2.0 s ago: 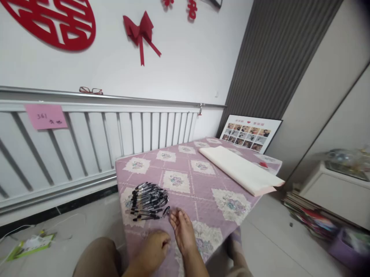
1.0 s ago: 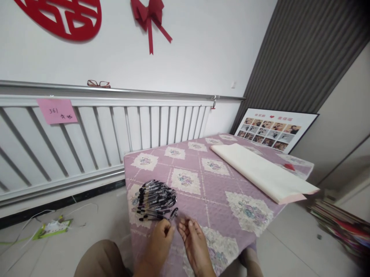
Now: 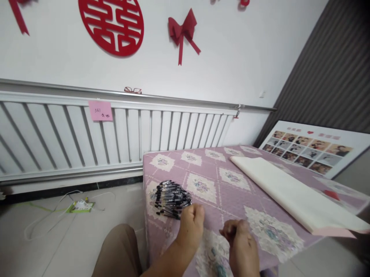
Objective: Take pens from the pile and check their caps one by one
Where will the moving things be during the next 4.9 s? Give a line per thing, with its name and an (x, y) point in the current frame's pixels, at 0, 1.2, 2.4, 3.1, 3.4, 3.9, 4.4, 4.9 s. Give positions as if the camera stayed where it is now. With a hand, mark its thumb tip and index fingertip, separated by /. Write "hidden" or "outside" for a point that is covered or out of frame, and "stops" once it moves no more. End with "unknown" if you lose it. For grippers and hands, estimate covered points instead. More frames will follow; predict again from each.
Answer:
clear pen with black grip: (168, 215) (168, 215) (168, 215) (178, 219) (178, 222) (180, 225) (183, 226) (184, 230)
left hand: (201, 204)/(200, 219) (170, 213)/(175, 212) (175, 214)/(177, 214) (176, 222)/(176, 221) (177, 224)/(178, 224) (179, 226)/(180, 227) (180, 228)/(181, 230) (183, 233)/(185, 235)

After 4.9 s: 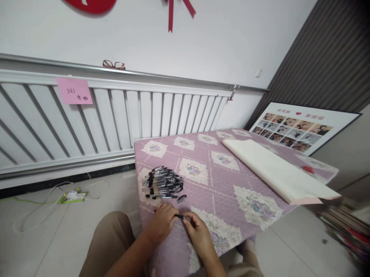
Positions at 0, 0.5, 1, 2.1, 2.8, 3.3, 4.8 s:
clear pen with black grip: (176, 215) (175, 215) (176, 216) (175, 224) (174, 225) (174, 226) (167, 220)
clear pen cap with black clip: (182, 198) (182, 198) (182, 198) (182, 198) (182, 198) (182, 198) (191, 220)
left hand: (176, 215)/(178, 217) (176, 215)/(178, 216) (177, 216)/(178, 217) (174, 224)/(178, 224) (174, 225)/(177, 225) (173, 225)/(177, 226) (164, 222)/(169, 222)
right hand: (184, 218)/(182, 216) (184, 217)/(183, 214) (183, 218)/(181, 216) (190, 226)/(188, 223) (190, 227)/(188, 226) (188, 226)/(187, 231) (193, 221)/(191, 216)

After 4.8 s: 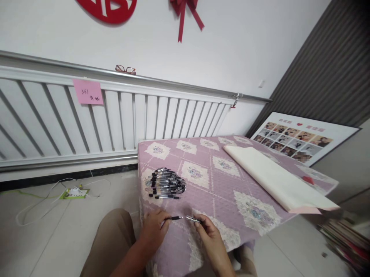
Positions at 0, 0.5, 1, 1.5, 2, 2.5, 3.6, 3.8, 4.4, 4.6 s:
clear pen with black grip: (169, 219) (173, 224) (175, 226) (182, 225) (206, 208) (210, 199) stops
clear pen cap with black clip: (193, 219) (189, 226) (186, 228) (189, 226) (218, 209) (220, 196) stops
left hand: (167, 220)/(171, 220) (170, 224)/(175, 224) (172, 225)/(177, 227) (176, 225)/(184, 224) (175, 219)/(181, 214) (177, 220)/(183, 219) (175, 217)/(181, 214) (172, 210)/(177, 204) (171, 207)/(175, 201) (172, 207)/(176, 201)
right hand: (194, 221)/(192, 216) (190, 228)/(186, 223) (187, 230)/(183, 226) (192, 226)/(191, 221) (218, 207)/(221, 205) (221, 194)/(220, 192) (194, 199)/(192, 197) (185, 201)/(181, 200) (187, 192)/(186, 188) (187, 189)/(186, 187)

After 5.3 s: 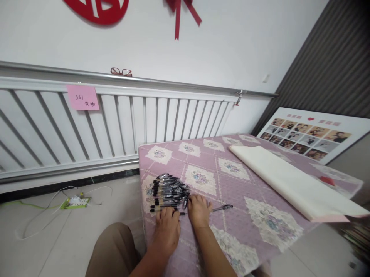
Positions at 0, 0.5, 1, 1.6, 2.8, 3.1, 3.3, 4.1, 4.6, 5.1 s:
clear pen with black grip: (179, 214) (179, 217) (178, 218) (181, 224) stops
left hand: (176, 221)/(181, 215) (177, 220)/(179, 217) (175, 220)/(179, 220) (178, 224)/(182, 224) (178, 226)/(182, 227) (178, 226)/(182, 227) (177, 226)/(182, 227) (176, 226)/(182, 224) stops
right hand: (190, 200)/(188, 198) (193, 213)/(191, 212) (192, 224)/(190, 222) (190, 226)/(188, 227) (189, 225)/(188, 233) (189, 227)/(188, 225) (189, 225)/(189, 232) (189, 227)/(188, 231) stops

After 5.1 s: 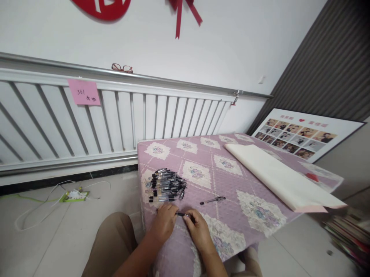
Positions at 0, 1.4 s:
clear pen with black grip: (177, 214) (173, 204)
left hand: (173, 214)/(179, 212) (171, 206)/(175, 203)
right hand: (185, 215)/(185, 216) (185, 200)/(184, 197)

